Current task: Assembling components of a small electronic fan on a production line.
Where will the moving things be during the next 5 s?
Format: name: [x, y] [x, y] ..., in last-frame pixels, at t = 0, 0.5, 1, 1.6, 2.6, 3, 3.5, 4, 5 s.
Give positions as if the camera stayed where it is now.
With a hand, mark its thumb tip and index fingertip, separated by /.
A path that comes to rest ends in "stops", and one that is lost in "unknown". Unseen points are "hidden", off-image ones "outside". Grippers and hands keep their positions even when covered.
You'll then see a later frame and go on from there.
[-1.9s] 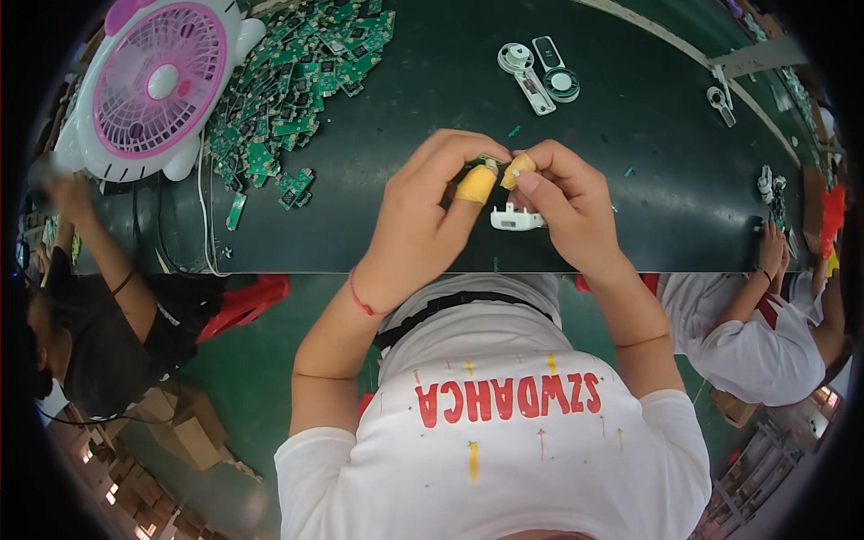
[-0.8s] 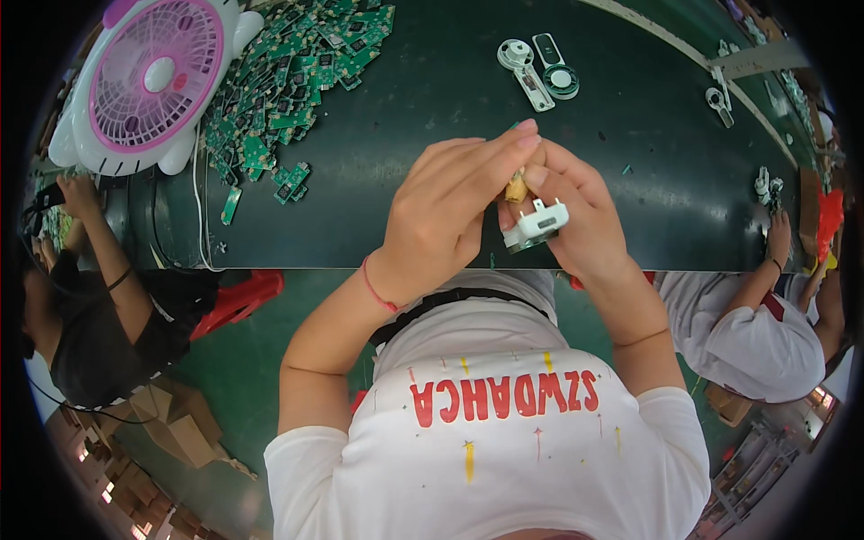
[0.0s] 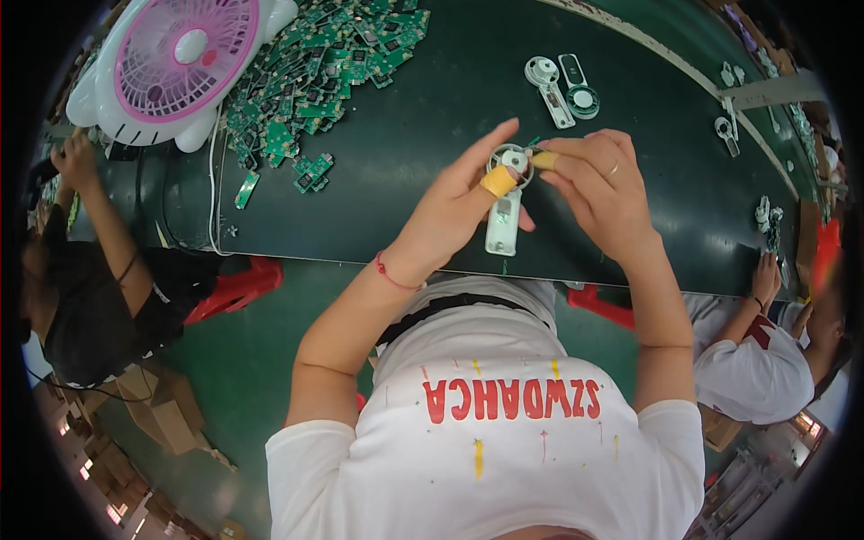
white fan housing with motor: [506, 198] [514, 171] [509, 162] [517, 142] outside hidden hidden hidden hidden
white fan housing with motor: [578, 88] [578, 88] [578, 88] [578, 88] [573, 95] [561, 166] [486, 220] [488, 220] [543, 244]
small green circuit board: [532, 153] [531, 200] [513, 191] [503, 167] hidden hidden hidden hidden hidden
small green circuit board: hidden hidden hidden hidden hidden hidden hidden [353, 140] [504, 176]
left hand: [516, 177]/[517, 133] [503, 170]/[499, 95] [497, 153]/[496, 88] [525, 147]/[503, 82] [501, 106]/[502, 72] [555, 158]/[557, 123] [435, 219]/[436, 150] [351, 149]/[348, 110] [497, 204]/[509, 171]
right hand: [551, 179]/[546, 164] [533, 194]/[525, 162] [518, 187]/[529, 157] [507, 180]/[504, 181] [582, 73]/[586, 61] [562, 176]/[567, 143] [500, 222]/[499, 210] [499, 213]/[494, 206] [520, 186]/[515, 187]

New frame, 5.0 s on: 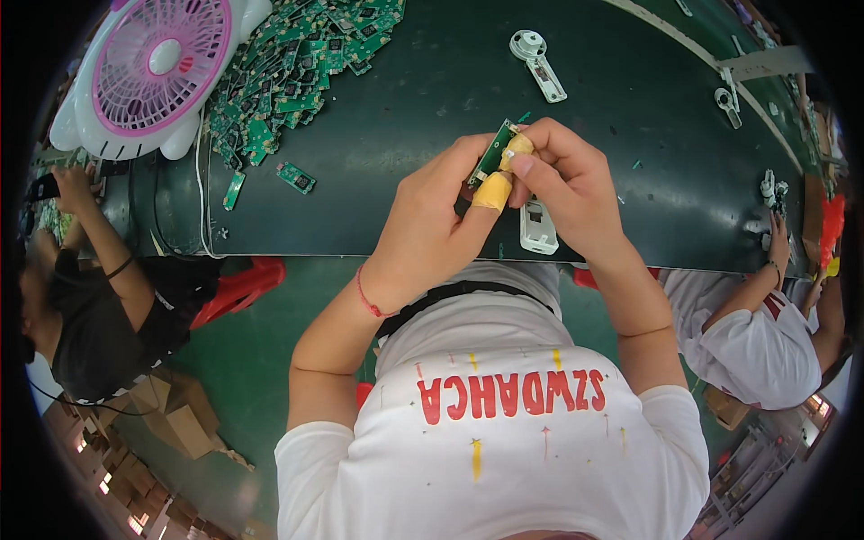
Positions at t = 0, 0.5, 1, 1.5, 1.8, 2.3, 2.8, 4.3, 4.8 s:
white fan housing with motor: [537, 224] [555, 226] [564, 235] [568, 251] [559, 244] [465, 241] [474, 180] [490, 147] [529, 79]
small green circuit board: [493, 154] [499, 156] [499, 161] [500, 180] [502, 174] [464, 194] [519, 142] [500, 179] [539, 118]
left hand: [487, 183]/[498, 147] [479, 165]/[512, 112] [479, 171]/[518, 122] [475, 178]/[525, 138] [468, 171]/[521, 131] [483, 190]/[503, 217] [476, 160]/[480, 119] [479, 132]/[474, 69] [533, 79]/[483, 19]
right hand: [510, 163]/[506, 165] [530, 150]/[511, 173] [534, 156]/[508, 183] [531, 177]/[518, 203] [524, 174]/[512, 193] [493, 221]/[493, 215] [533, 163]/[522, 143] [499, 168]/[506, 139] [535, 97]/[527, 111]

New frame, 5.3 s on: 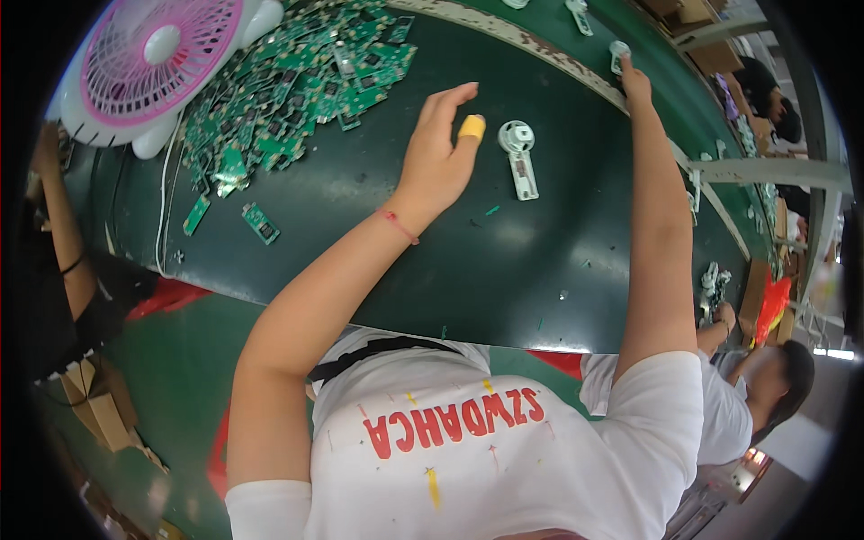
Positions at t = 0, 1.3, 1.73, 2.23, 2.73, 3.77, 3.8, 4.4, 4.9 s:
white fan housing with motor: [620, 59] hidden hidden hidden hidden hidden hidden hidden outside
white fan housing with motor: [520, 158] [467, 246] [468, 287] [488, 359] [511, 376] [502, 381] [502, 382] [491, 420] [436, 295]
small green circuit board: [261, 223] [261, 223] [315, 220] [471, 265] [482, 289] [486, 297] [486, 297] [470, 262] [459, 237]
left hand: [468, 125]/[474, 88] [333, 249]/[375, 219] [300, 230]/[329, 209] [449, 272]/[497, 245] [453, 282]/[510, 261] [434, 283]/[506, 258] [433, 282]/[505, 258] [448, 309]/[502, 285] [453, 264]/[476, 281]
right hand: [618, 54]/[622, 71] [476, 245]/[473, 237] [479, 245]/[472, 238] [494, 278]/[476, 290] [501, 285]/[482, 311] [498, 289]/[478, 306] [498, 290]/[478, 307] [488, 318]/[468, 333] [463, 287]/[471, 273]

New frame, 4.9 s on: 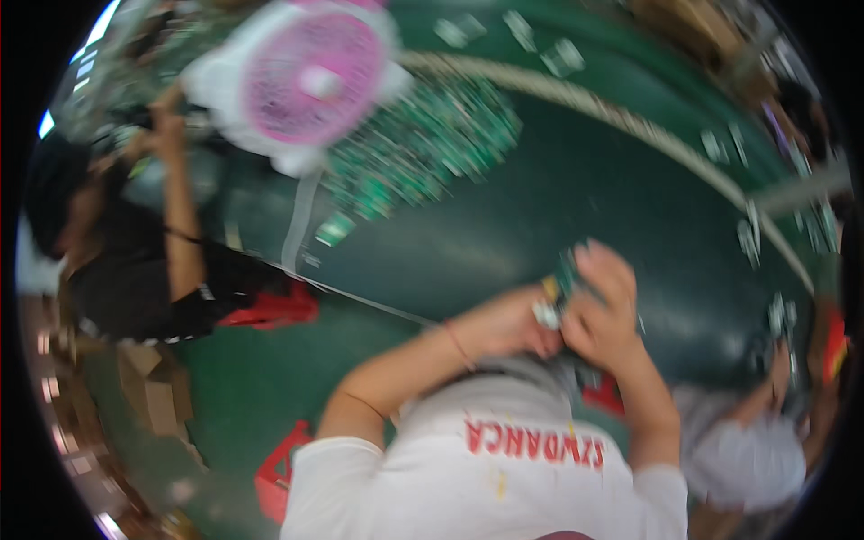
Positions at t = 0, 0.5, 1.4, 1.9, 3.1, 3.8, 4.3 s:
white fan housing with motor: [548, 315] [559, 322] [564, 291] [562, 282] [580, 254] [575, 72] [508, 47]
small green circuit board: [567, 274] [580, 284] [575, 311] [566, 308] [578, 289] hidden hidden
left hand: [559, 300]/[575, 318] [570, 302]/[577, 262] [561, 287]/[563, 226] [561, 274]/[561, 215] [588, 254]/[576, 196] [577, 247]/[599, 230] [577, 244]/[599, 234]
right hand: [567, 316]/[574, 304] [589, 292]/[591, 284] [580, 296]/[583, 276] [563, 299]/[576, 279] [575, 269]/[565, 275] [574, 74]/[582, 89] [607, 179]/[609, 174]

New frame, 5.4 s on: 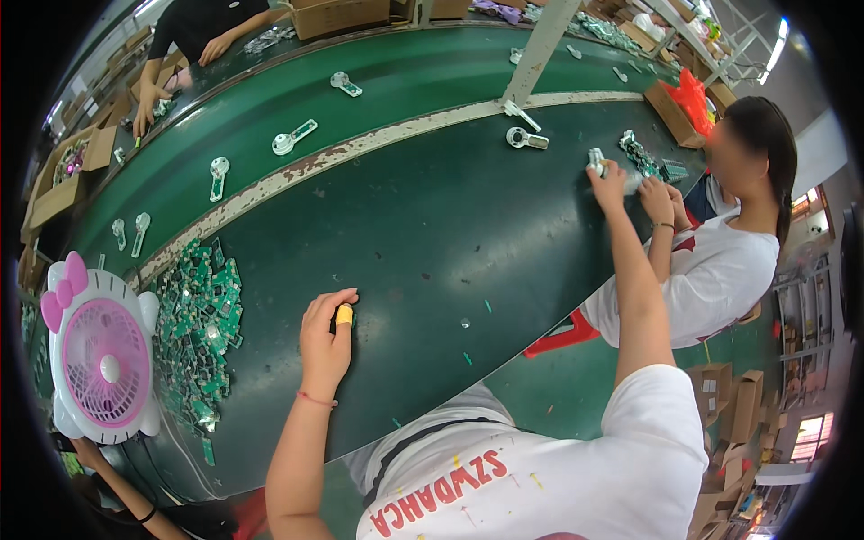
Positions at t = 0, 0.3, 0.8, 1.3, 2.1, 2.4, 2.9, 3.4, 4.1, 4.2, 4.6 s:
white fan housing with motor: [595, 163] [493, 231] [348, 308] [335, 403] [311, 409] [344, 412] [344, 414] [330, 449] [350, 446] stops
white fan housing with motor: [601, 161] [503, 223] [387, 239] [397, 234] stops
small green circuit board: hidden hidden hidden hidden hidden hidden hidden [320, 360] [342, 373] [344, 377] [350, 377]
handful of green circuit boards: hidden hidden hidden [227, 279] [227, 279] [229, 282] [257, 312] [252, 321] stops
left hand: [342, 315]/[352, 295] [352, 313]/[364, 293] [360, 316]/[363, 294] [351, 352]/[350, 343] [354, 355]/[345, 338] [235, 281]/[237, 260] [243, 293]/[248, 283] [322, 377]/[322, 351] [333, 382]/[334, 355] [334, 384]/[335, 357] [341, 383]/[342, 354]
right hand: [587, 170]/[603, 161] [503, 255]/[516, 225] [409, 271]/[398, 249] [399, 330]/[384, 320] [385, 345]/[370, 341] [392, 357]/[384, 354] [385, 365]/[376, 359] [356, 373]/[354, 377] [351, 377]/[360, 395] stops

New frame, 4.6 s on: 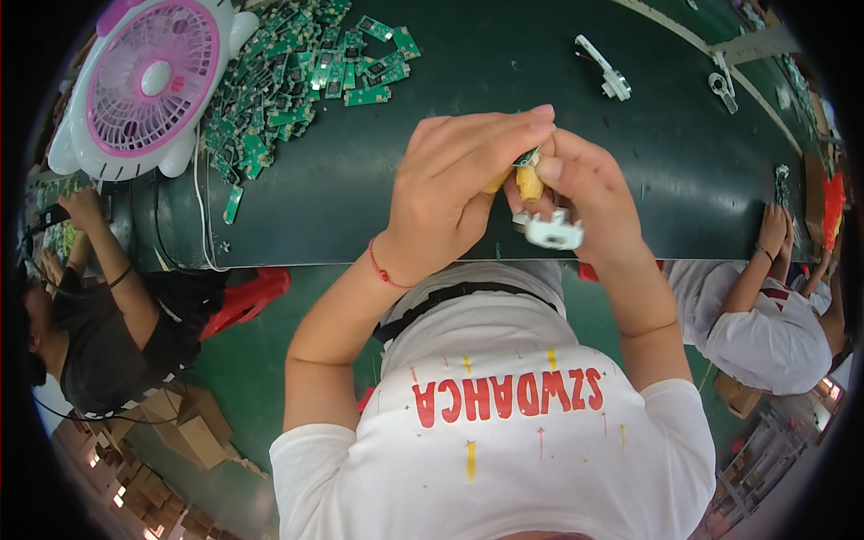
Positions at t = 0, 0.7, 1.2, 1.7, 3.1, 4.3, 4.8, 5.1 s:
white fan housing with motor: [549, 229] [498, 214] [501, 179] [491, 148] [520, 17] hidden hidden hidden
white fan housing with motor: [605, 69] [605, 69] [605, 69] [605, 69] hidden [580, 128] [521, 183] [511, 194]
small green circuit board: [524, 158] [496, 177] [519, 128] [509, 175] [527, 34] hidden hidden hidden
left hand: [494, 165]/[539, 123] [497, 163]/[526, 166] [511, 179]/[499, 118] [483, 137]/[470, 75] [483, 46]/[444, 10] [540, 130]/[549, 108] [507, 169]/[501, 153] [385, 69]/[403, 43]
right hand: [534, 160]/[524, 184] [516, 203]/[514, 189] [541, 146]/[522, 117] [511, 172]/[513, 136] [521, 30]/[518, 51] [591, 112]/[576, 114] [518, 175]/[517, 153] [509, 181]/[506, 172]

